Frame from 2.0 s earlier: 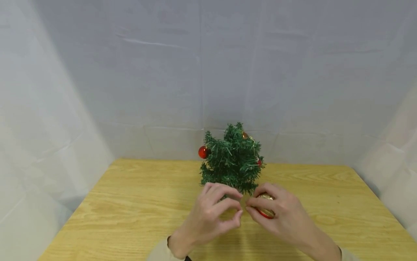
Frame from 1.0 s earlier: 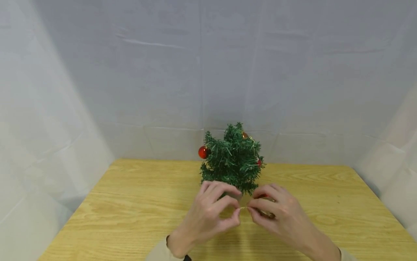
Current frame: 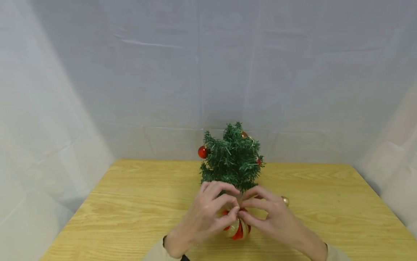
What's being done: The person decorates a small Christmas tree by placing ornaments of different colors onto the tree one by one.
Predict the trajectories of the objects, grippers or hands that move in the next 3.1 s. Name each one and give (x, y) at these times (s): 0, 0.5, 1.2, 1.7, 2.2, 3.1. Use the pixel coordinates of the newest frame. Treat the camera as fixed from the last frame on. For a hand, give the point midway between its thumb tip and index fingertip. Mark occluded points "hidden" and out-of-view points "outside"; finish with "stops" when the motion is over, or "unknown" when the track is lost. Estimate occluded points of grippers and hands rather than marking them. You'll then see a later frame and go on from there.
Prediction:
large red and gold striped ball ornament: (237, 225) (237, 226) (238, 227) (234, 225) (233, 224) (239, 208)
left hand: (229, 205) (226, 206) (227, 205) (226, 205) (223, 206) (226, 185)
right hand: (232, 210) (233, 209) (230, 208) (230, 208) (233, 207) (238, 189)

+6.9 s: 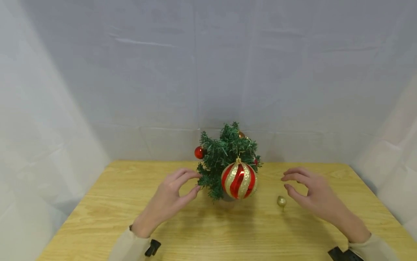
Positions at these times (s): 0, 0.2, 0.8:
right hand: (276, 184) (274, 192) (271, 203)

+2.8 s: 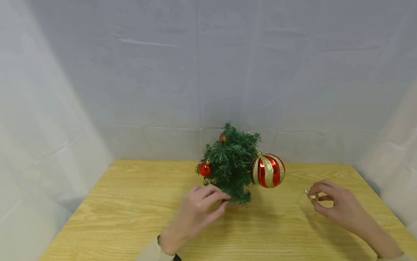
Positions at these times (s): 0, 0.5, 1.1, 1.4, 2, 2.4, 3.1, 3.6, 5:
small gold ball ornament: (313, 196) (316, 206) (296, 213) (284, 212) (256, 209) (245, 210) (240, 214) (245, 217) (218, 199)
left hand: (222, 199) (224, 199) (224, 198) (223, 198) (222, 199) (224, 206) (225, 209) (220, 204) (212, 176)
right hand: (301, 199) (304, 210) (286, 216) (275, 215) (250, 214) (238, 215) (229, 218) (230, 216) (223, 186)

